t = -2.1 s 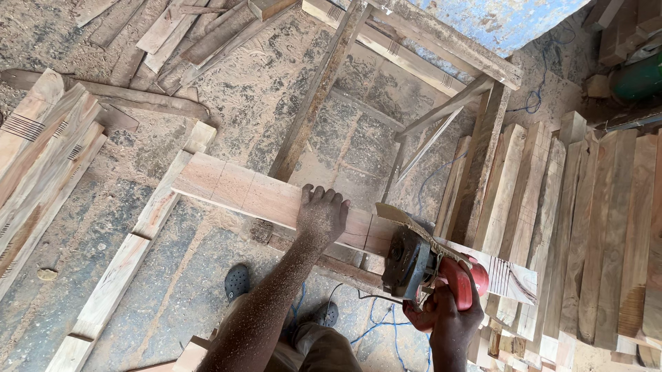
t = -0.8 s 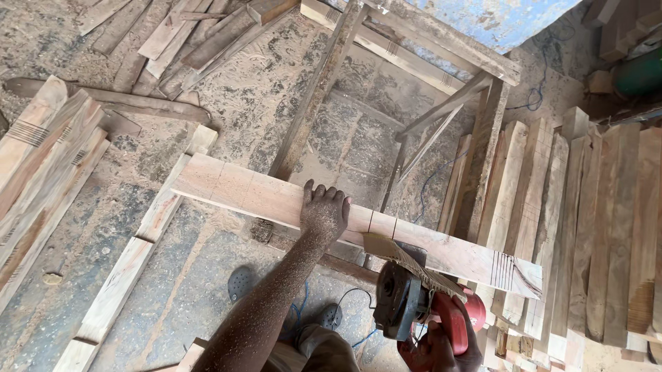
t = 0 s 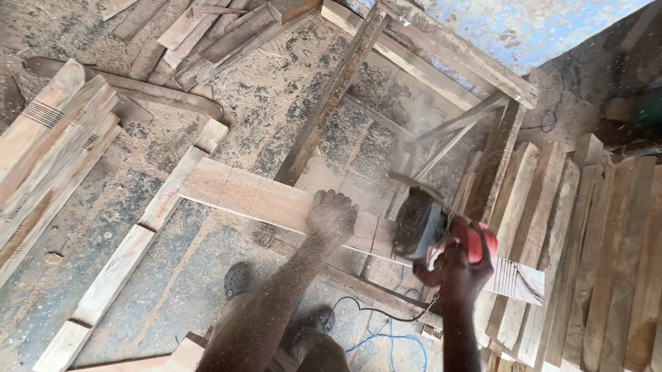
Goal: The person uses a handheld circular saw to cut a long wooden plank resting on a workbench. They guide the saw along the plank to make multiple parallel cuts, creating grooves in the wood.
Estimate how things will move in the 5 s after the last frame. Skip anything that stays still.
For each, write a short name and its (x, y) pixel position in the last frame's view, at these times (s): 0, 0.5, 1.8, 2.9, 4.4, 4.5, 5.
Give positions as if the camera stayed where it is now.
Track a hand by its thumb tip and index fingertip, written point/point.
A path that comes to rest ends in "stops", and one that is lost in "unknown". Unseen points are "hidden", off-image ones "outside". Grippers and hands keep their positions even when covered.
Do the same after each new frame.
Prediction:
red handheld circular saw: (440, 227) (430, 300) (421, 302) (427, 293) (416, 286) (418, 273) (433, 199)
right hand: (454, 244)/(465, 224) (447, 330)/(453, 292) (430, 318)/(448, 292) (441, 326)/(453, 287) (421, 309)/(439, 283) (425, 293)/(443, 271) (443, 213)/(458, 188)

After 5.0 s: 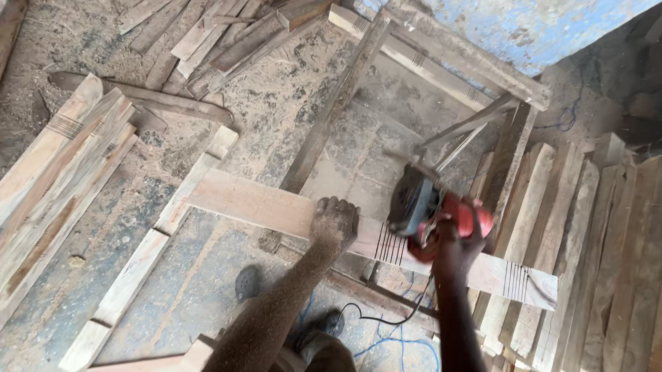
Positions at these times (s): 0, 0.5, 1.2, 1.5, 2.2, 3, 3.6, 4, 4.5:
red handheld circular saw: (435, 207) (501, 315) (438, 321) (388, 266) (356, 244) (357, 240) (360, 232) (362, 223) (368, 208)
long grooved wooden plank: (372, 239) (369, 237) (429, 228) (433, 228) (423, 223) (421, 223) (424, 222) stops
left hand: (356, 209)/(349, 211) (171, 164)/(153, 143) (293, 144)/(300, 151) (301, 145)/(310, 149) (305, 148)/(312, 155) stops
right hand: (446, 221)/(461, 195) (515, 328)/(521, 290) (460, 354)/(455, 312) (397, 288)/(422, 261) (362, 256)/(383, 244) (363, 251)/(386, 239) (364, 243)/(388, 232) (367, 231)/(390, 220) (372, 216)/(396, 206)

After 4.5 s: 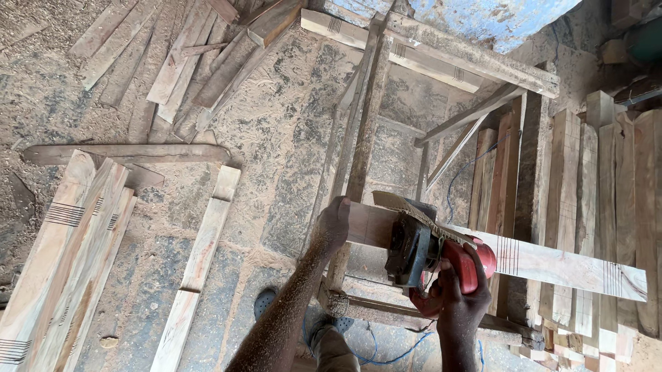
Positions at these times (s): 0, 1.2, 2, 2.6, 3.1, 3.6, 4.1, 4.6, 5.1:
red handheld circular saw: (435, 255) (427, 280) (411, 270) (411, 262) (411, 236) (438, 185) (439, 286) (433, 248) (448, 176)
long grooved wooden plank: (493, 253) (491, 248) (485, 246) (486, 246) (486, 244) (491, 244) (496, 246) (497, 240) (503, 239)
left hand: (345, 198)/(348, 200) (337, 187)/(350, 202) (340, 190)/(352, 197) (340, 191)/(349, 196) (341, 195)/(345, 196) (336, 189)/(345, 195) (346, 182)/(347, 191) (347, 195)/(347, 205) (345, 192)/(346, 206)
right hand: (444, 265)/(462, 247) (442, 301)/(458, 271) (421, 291)/(437, 264) (420, 273)/(437, 252) (422, 246)/(439, 226) (452, 200)/(466, 169) (451, 307)/(465, 280) (441, 260)/(458, 238) (460, 190)/(471, 165)

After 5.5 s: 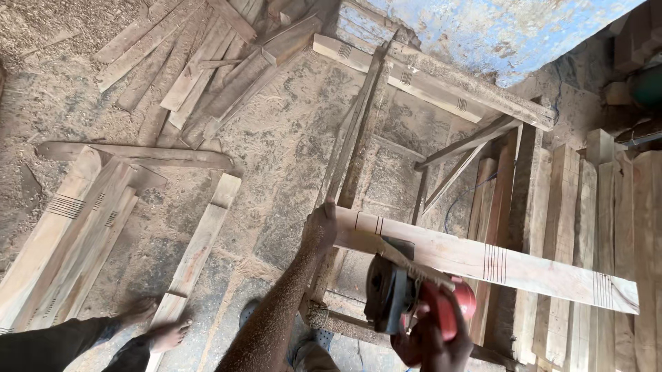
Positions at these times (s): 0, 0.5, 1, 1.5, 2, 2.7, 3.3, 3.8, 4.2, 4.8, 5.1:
red handheld circular saw: (415, 299) (411, 259) (433, 205) (405, 298) (410, 236) (405, 297) (406, 226) (417, 265) (400, 286) (401, 244) (403, 206)
right hand: (429, 312)/(441, 283) (418, 271)/(435, 249) (444, 220)/(458, 193) (414, 309)/(427, 282) (419, 247)/(434, 226) (417, 310)/(427, 282) (418, 235)/(433, 212) (432, 286)/(439, 254) (406, 306)/(421, 279) (407, 254)/(422, 234) (411, 214)/(425, 191)

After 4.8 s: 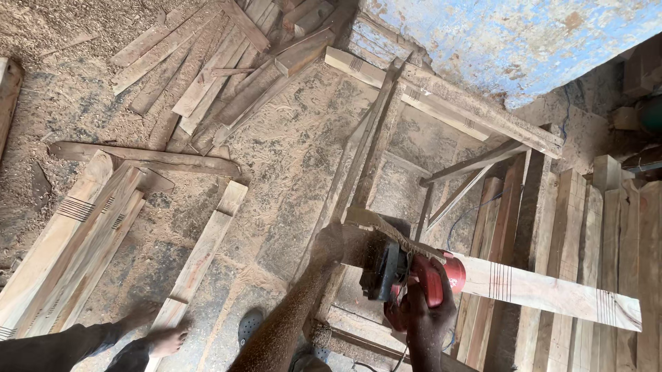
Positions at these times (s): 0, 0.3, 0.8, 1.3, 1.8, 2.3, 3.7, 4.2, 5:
red handheld circular saw: (408, 271) (411, 232) (482, 300) (438, 341) (414, 350) (404, 348) (413, 349) (415, 349) (422, 352)
long grooved wooden plank: (485, 279) (486, 276) (487, 278) (482, 280) (444, 287) (446, 287) (456, 292) stops
left hand: (338, 213)/(343, 229) (338, 213)/(341, 231) (335, 214)/(340, 240) (331, 218)/(334, 237) (280, 230)/(279, 255) (278, 233)/(277, 252) (396, 337)/(400, 329) (400, 348)/(405, 341) (417, 343)/(419, 335)
right hand: (413, 281)/(428, 261) (419, 241)/(433, 219) (510, 328)/(509, 284) (453, 366)/(468, 333) outside/(436, 341) outside/(421, 341) outside/(420, 338) stops

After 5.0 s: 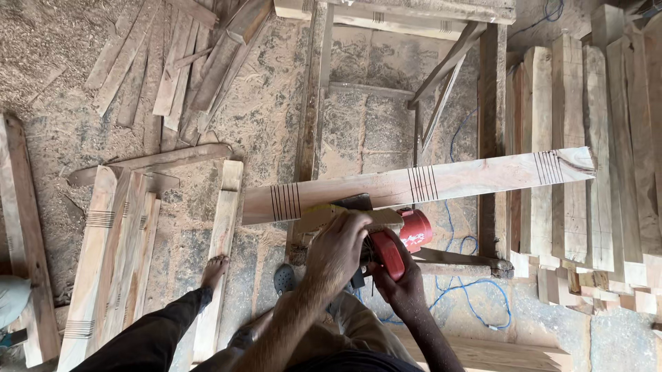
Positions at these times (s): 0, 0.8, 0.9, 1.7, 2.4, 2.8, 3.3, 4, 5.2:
left hand: (367, 229)/(366, 222) (365, 267)/(368, 258) (358, 255)/(363, 246) (354, 258)/(368, 266) (359, 259)/(367, 268) (374, 227)/(362, 223) (368, 234)/(365, 229) (372, 238)/(369, 236) (364, 244)/(361, 238)

